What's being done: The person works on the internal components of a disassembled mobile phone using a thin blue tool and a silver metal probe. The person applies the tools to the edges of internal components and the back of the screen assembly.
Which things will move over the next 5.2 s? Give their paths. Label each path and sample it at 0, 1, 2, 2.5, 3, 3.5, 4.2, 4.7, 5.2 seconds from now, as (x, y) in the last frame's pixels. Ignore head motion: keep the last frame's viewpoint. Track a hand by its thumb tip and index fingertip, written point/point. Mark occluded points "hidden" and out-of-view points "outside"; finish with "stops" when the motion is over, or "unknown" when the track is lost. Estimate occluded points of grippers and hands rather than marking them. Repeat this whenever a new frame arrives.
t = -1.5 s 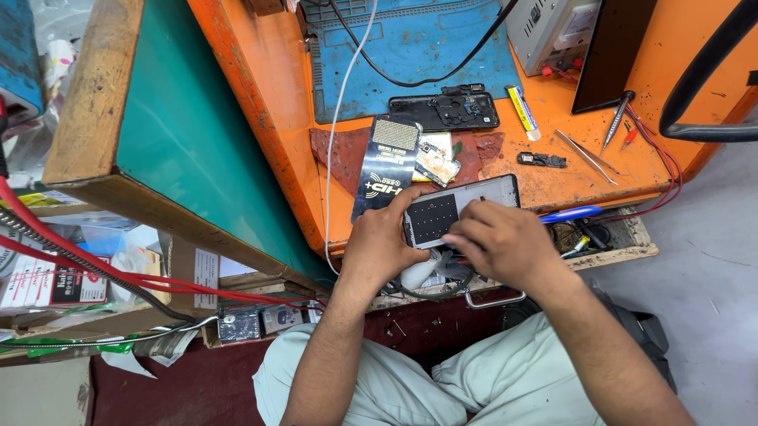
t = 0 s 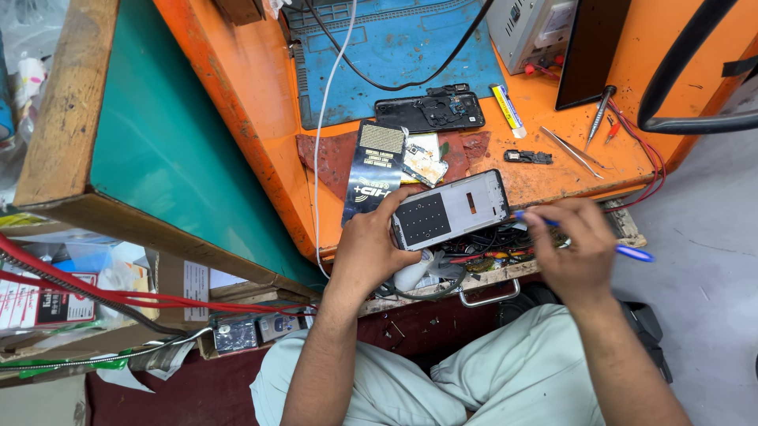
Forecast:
blue toothbrush: (583, 235) (550, 200) (515, 169) (501, 173) (454, 237) (455, 269) (522, 246) (543, 247) (544, 226)
right hand: (529, 212)/(537, 210) (499, 174)/(507, 170) (463, 193)/(464, 183) (446, 211)/(446, 202) (400, 214)/(406, 211) (394, 253)/(397, 245) (465, 218)/(469, 211) (508, 201)/(518, 199) (501, 181)/(509, 180)

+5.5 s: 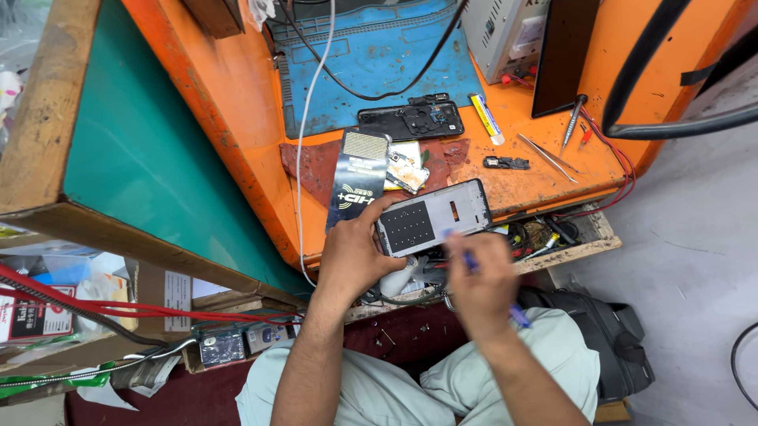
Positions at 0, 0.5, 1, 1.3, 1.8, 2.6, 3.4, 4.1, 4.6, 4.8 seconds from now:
blue toothbrush: (488, 280) (517, 270) (538, 229) (522, 167) (526, 163) (504, 179) (557, 88) (566, 66) (490, 183) (525, 176)
right hand: (450, 240)/(455, 242) (480, 224)/(485, 223) (486, 207)/(494, 197) (472, 193)/(472, 183) (470, 192)/(472, 181) (442, 191)/(445, 181) (519, 94)/(578, 73) (521, 72)/(602, 36) (438, 203)/(445, 191) (467, 197)/(474, 187)

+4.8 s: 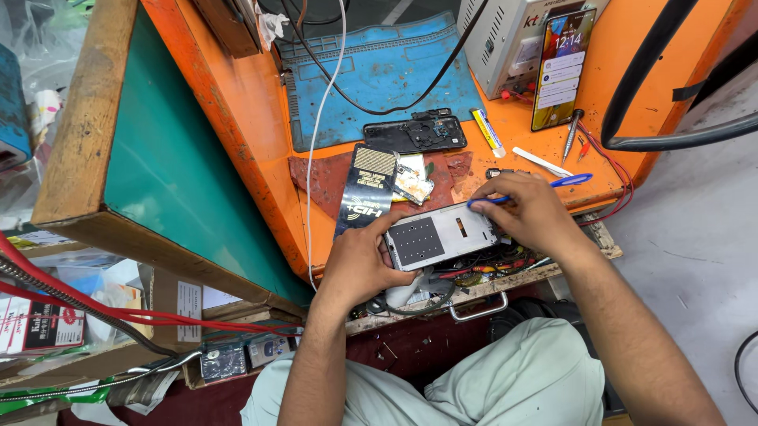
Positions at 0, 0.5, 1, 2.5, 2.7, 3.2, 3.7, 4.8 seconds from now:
silver phone frame with black dotted patch: (441, 235) (443, 235) (441, 235) (437, 235) (438, 234) (440, 231) (547, 220) (482, 220)
blue toothbrush: (529, 191) (510, 188) (525, 186) (532, 191) (536, 189) (559, 186) (539, 200) (561, 266)
left hand: (412, 279)/(407, 213) (412, 279)/(407, 213) (410, 278)/(406, 213) (407, 278)/(401, 216) (406, 277)/(401, 214) (408, 273)/(400, 218) (397, 246)/(391, 236) (424, 256)/(418, 229)
right hand: (474, 210)/(480, 201) (453, 215)/(459, 206) (458, 207)/(464, 198) (460, 206)/(465, 199) (463, 205)/(468, 198) (477, 198)/(486, 193) (475, 185)/(489, 174) (499, 260)/(484, 248)

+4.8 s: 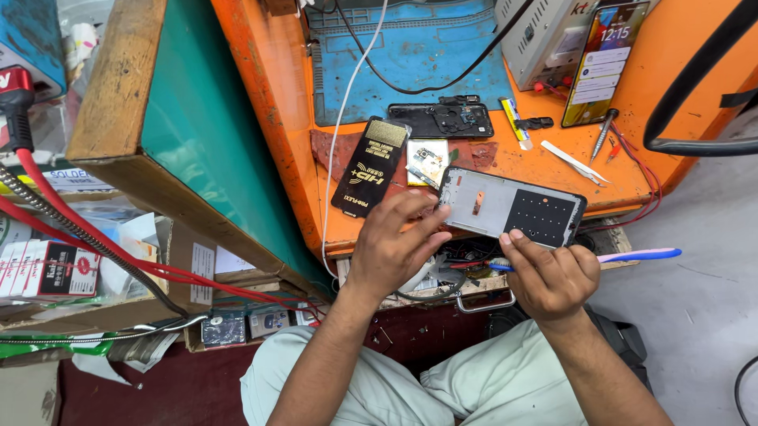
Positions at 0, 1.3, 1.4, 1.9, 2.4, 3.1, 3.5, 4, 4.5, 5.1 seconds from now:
silver phone frame with black dotted patch: (512, 207) (489, 223) (491, 222) (489, 223) (486, 216) (479, 209) stops
blue toothbrush: (586, 260) (576, 258) (574, 258) (569, 253) (562, 237) (543, 228) stops
left hand: (448, 238)/(447, 209) (425, 238)/(425, 229) (426, 238)/(424, 232) (437, 253)/(432, 247) (443, 254)/(426, 241) (433, 248)/(430, 245) (433, 253)/(433, 246) (431, 251)/(432, 246) (441, 257)/(434, 248) (442, 257)/(429, 246)
right hand: (522, 249)/(507, 236) (507, 252)/(494, 247) (508, 253)/(494, 248) (511, 251)/(493, 245) (507, 245)/(495, 241) (501, 232)/(487, 232) (501, 234)/(488, 234) (500, 235)/(488, 235) (503, 237)/(489, 235) (494, 236)/(487, 238)

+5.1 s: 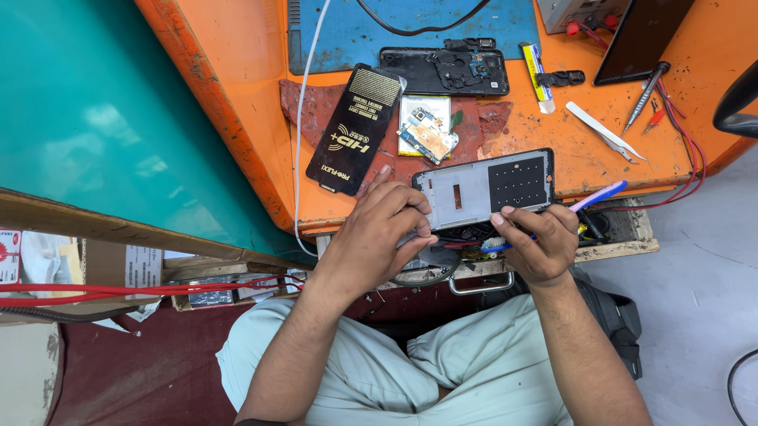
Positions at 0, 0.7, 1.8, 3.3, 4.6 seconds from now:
left hand: (434, 246)/(419, 232) (430, 227)/(426, 228) (433, 233)/(423, 230) stops

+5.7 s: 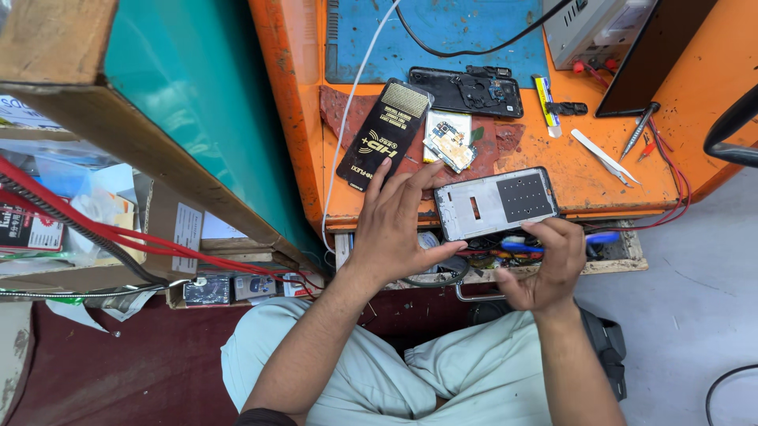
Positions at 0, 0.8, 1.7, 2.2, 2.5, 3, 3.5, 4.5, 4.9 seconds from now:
silver phone frame with black dotted patch: (495, 204) (499, 203) (498, 203) (500, 202) (500, 197) (499, 197) (500, 194) (502, 189) (506, 187)
blue toothbrush: (560, 243) (509, 202) (509, 207) (511, 217) (521, 261) (500, 248) (520, 268) (513, 263) (493, 254)
left hand: (463, 248)/(437, 163) (457, 249)/(431, 165) (455, 246)/(432, 167) (453, 245)/(435, 176) (456, 238)/(431, 169) (450, 227)/(437, 177) (456, 237)/(435, 173) (454, 239)/(439, 172) (444, 216)/(441, 176)
right hand: (497, 256)/(530, 229) (440, 198)/(452, 190) (440, 195)/(451, 189) (436, 190)/(450, 189) (442, 224)/(454, 224) (433, 198)/(454, 197) (440, 225)/(459, 228) (447, 229)/(446, 220) (438, 211)/(436, 204)

